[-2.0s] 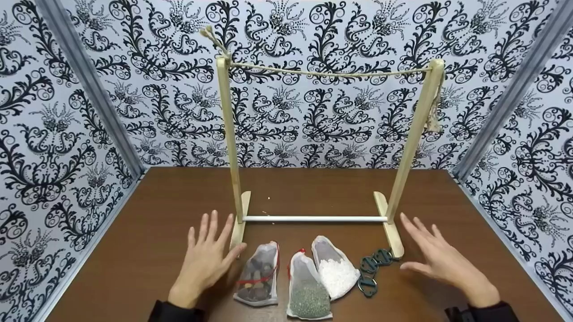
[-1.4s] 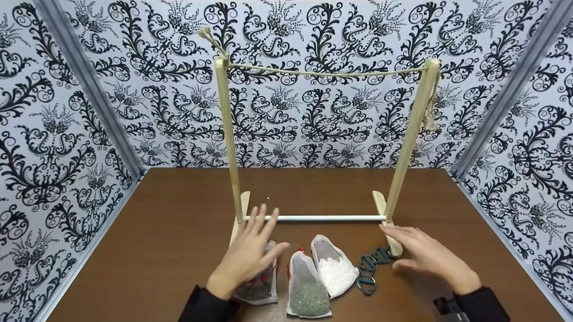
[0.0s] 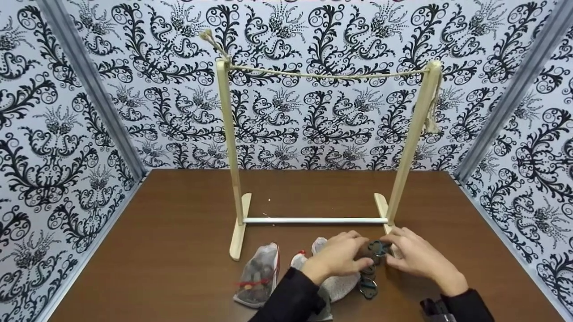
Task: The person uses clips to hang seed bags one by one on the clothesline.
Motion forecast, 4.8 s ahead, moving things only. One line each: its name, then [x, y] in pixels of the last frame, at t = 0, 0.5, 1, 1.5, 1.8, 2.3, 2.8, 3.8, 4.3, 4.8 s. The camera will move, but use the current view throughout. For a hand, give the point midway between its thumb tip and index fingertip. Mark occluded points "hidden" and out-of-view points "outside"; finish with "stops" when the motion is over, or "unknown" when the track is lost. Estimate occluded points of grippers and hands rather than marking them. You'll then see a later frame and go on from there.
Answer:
mesh bag of white seeds: [338, 282] [338, 282] [338, 282] [338, 282] [338, 282] [338, 282] [338, 282] [338, 282] [337, 268] [338, 262]
dark green spring clip: [377, 249] [358, 244] [355, 253] [353, 246] [354, 246] [352, 243] [352, 241] [357, 231] stops
left hand: [373, 253] [360, 246] [358, 258] [355, 251] [356, 251] [355, 249] [355, 245] [317, 252] [317, 253] [321, 242]
right hand: [385, 251] [365, 246] [362, 254] [363, 247] [363, 249] [362, 244] [362, 243] [368, 236] stops

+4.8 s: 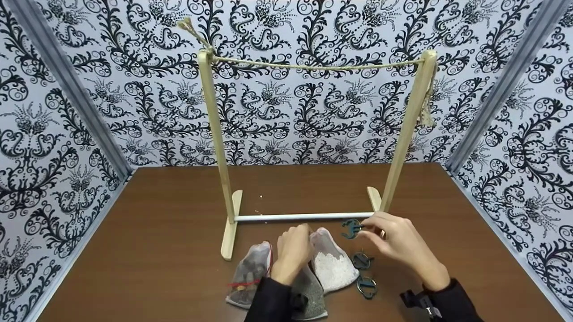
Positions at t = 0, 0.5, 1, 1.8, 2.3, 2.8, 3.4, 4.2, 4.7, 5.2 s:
mesh bag of white seeds: [332, 263] [327, 246] [323, 227] [324, 225] [336, 212] [340, 171] [352, 128] [370, 106] stops
dark green spring clip: [352, 229] [356, 223] [360, 219] [363, 216] [380, 202] [389, 165] [387, 113] [390, 77] [392, 65] [388, 67]
left hand: [315, 239] [318, 222] [318, 214] [321, 209] [333, 193] [339, 149] [348, 103] [363, 79] [365, 72] [366, 71]
right hand: [362, 232] [366, 230] [373, 227] [376, 224] [391, 212] [404, 178] [404, 127] [408, 92] [411, 77] [406, 74]

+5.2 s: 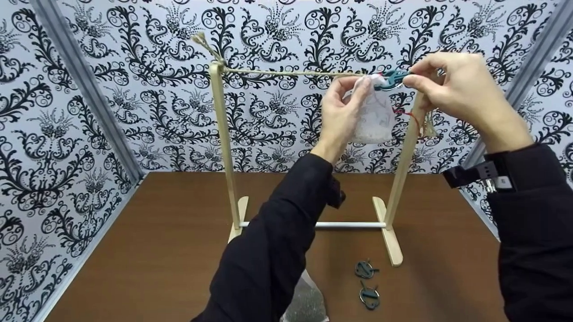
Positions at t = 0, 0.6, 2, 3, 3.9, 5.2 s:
mesh bag of white seeds: [374, 113] [378, 115] [373, 132] stops
dark green spring clip: [391, 80] [390, 82] [385, 96] stops
dark green spring clip: [369, 297] [369, 297] [369, 297] [369, 297] [368, 302] [347, 267]
left hand: [369, 83] [374, 85] [362, 123] [345, 205] [362, 280] [351, 277]
right hand: [408, 86] [404, 81] [392, 128] [390, 211] [368, 296] [362, 274]

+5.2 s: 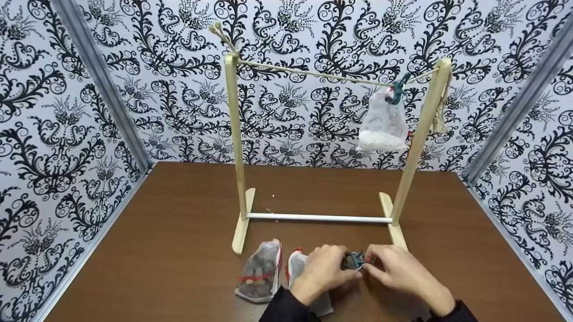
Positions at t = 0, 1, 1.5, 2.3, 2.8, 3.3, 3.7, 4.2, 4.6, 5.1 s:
mesh bag of green seeds: [298, 271] [298, 271] [298, 271] [298, 271] [302, 284] [298, 277] [294, 253] [295, 247] [298, 247] [300, 223]
dark green spring clip: [354, 260] [345, 242] [335, 239] [347, 228] [350, 225] [350, 225] [350, 225] [352, 224] [354, 223] [361, 215]
left hand: [356, 270] [348, 245] [338, 243] [301, 243] [293, 270] [295, 259] [299, 239] [297, 233] [302, 239] [311, 210]
right hand: [367, 268] [355, 245] [346, 244] [358, 235] [361, 233] [362, 232] [362, 231] [363, 230] [365, 228] [374, 223]

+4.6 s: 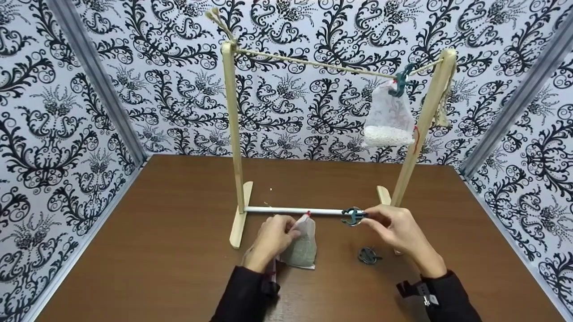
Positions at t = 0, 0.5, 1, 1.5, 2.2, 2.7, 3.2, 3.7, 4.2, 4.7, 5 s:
mesh bag of green seeds: [302, 243] [309, 215] [317, 166] [332, 145] [338, 129] [341, 106] [346, 100] [344, 102] [344, 106] [344, 111] [346, 115]
dark green spring clip: [354, 216] [361, 208] [372, 171] [367, 128] [367, 104] [372, 83] [375, 72] [371, 70] [368, 74] [359, 89] [359, 89]
left hand: [301, 233] [309, 204] [317, 157] [332, 131] [341, 111] [345, 85] [348, 80] [346, 82] [346, 82] [345, 89] [344, 95]
right hand: [364, 222] [373, 216] [385, 181] [378, 144] [377, 117] [385, 94] [383, 75] [381, 68] [378, 68] [369, 84] [365, 99]

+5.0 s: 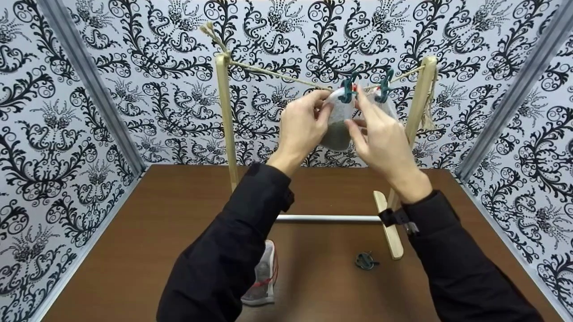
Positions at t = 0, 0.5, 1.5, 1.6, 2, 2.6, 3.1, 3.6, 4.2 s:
dark green spring clip: [365, 261] [365, 261] [365, 261] [365, 261] [365, 261] [362, 262] [357, 263] [345, 256] [334, 255]
left hand: [335, 102] [322, 120] [314, 194] [317, 204] [327, 227] [335, 243] [335, 249] [341, 252] [342, 260]
right hand: [354, 106] [349, 141] [368, 214] [368, 228] [368, 260] [372, 266] [368, 268] [357, 259] [347, 258]

